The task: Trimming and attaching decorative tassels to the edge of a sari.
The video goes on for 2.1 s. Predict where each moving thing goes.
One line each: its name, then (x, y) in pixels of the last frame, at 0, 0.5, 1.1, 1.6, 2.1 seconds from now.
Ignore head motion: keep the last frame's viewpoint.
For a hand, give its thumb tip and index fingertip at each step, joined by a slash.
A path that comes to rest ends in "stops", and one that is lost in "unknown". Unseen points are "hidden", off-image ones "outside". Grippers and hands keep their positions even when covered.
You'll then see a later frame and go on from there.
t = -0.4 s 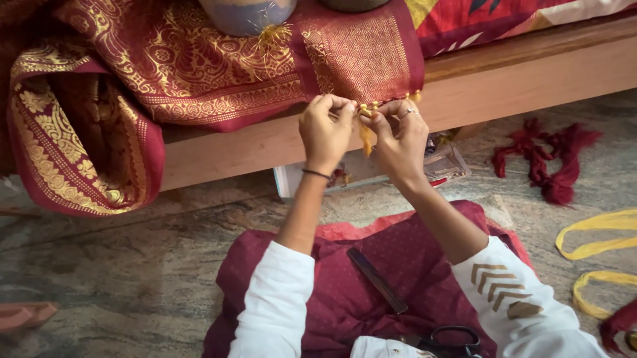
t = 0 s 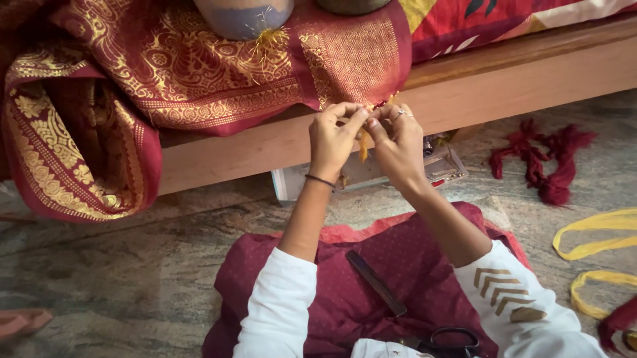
yellow thread tassel: (363, 141) (369, 138) (366, 135) (369, 130) (369, 143)
left hand: (364, 109)/(365, 111) (361, 106)/(358, 105) (358, 109)/(356, 110) (355, 101)/(354, 107) (371, 94)/(373, 111)
right hand: (371, 117)/(374, 121) (370, 105)/(377, 94) (374, 114)/(376, 112) (390, 101)/(390, 99) (378, 100)/(372, 96)

